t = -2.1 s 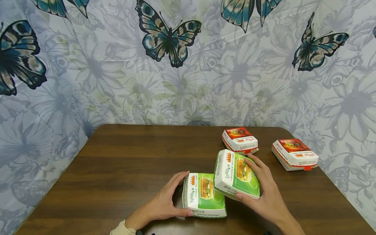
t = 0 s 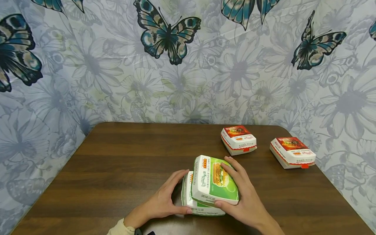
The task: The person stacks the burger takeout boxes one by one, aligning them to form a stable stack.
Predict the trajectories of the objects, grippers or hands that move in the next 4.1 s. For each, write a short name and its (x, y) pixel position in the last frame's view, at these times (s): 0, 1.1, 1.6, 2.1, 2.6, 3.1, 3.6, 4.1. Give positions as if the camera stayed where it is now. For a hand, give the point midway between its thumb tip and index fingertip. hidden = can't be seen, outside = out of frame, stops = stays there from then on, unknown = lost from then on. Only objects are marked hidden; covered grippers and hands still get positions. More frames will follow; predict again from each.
green and white burger box: (214, 181) (209, 183) stops
left hand: (190, 191) (190, 192) (190, 192) (189, 190) (189, 187) (190, 185) (189, 180) (192, 172)
right hand: (217, 185) (215, 185) (215, 185) (215, 186) (221, 181) (233, 170) (239, 165) (245, 160)

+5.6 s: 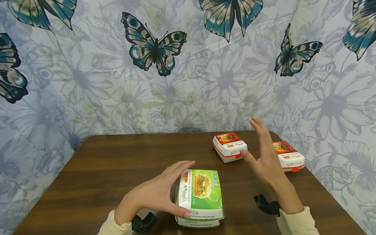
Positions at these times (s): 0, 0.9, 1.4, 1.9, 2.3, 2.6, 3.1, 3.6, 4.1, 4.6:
right hand: (247, 135) (252, 130) (252, 131) (248, 134) (243, 138) (241, 140) (235, 146) (233, 149) (232, 153) (233, 153)

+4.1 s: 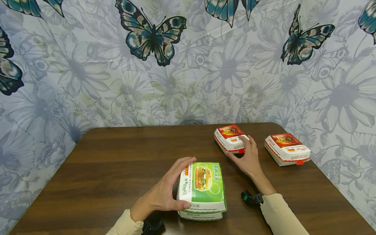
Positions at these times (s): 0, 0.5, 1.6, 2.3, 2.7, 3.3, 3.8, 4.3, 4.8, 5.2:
red and white burger box: (231, 139) (231, 140) (231, 140) (230, 138) (229, 137) (228, 132) (227, 130) (226, 128) (225, 126) (224, 125)
right hand: (234, 145) (235, 146) (236, 146) (235, 144) (235, 142) (235, 138) (234, 136) (234, 134) (232, 133) (231, 132)

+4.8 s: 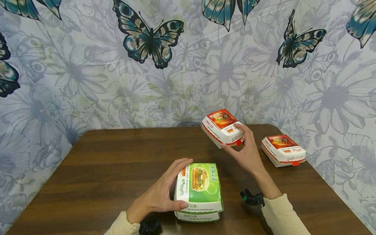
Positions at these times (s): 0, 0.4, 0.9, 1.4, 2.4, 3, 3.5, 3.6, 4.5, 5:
red and white burger box: (223, 128) (222, 127) (221, 127) (221, 128) (219, 133) (217, 139) (214, 146) (213, 148) (207, 162) (205, 168)
right hand: (229, 135) (228, 134) (229, 135) (231, 136) (232, 142) (232, 148) (229, 155) (229, 156) (224, 168) (224, 173)

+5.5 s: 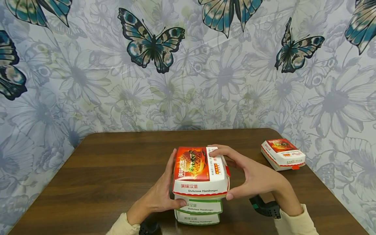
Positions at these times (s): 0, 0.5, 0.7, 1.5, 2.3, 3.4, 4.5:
left hand: (180, 175) (180, 176) (178, 175) (171, 162) (188, 156) (191, 162) (191, 164)
right hand: (220, 176) (219, 174) (219, 174) (221, 171) (227, 157) (247, 135) (269, 129)

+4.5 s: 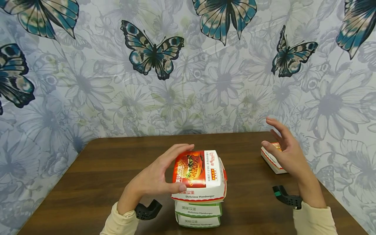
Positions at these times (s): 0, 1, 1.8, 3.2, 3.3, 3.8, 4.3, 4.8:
right hand: (267, 132) (276, 134) (278, 138) (286, 145) (286, 146) (286, 149) (287, 152) (286, 155)

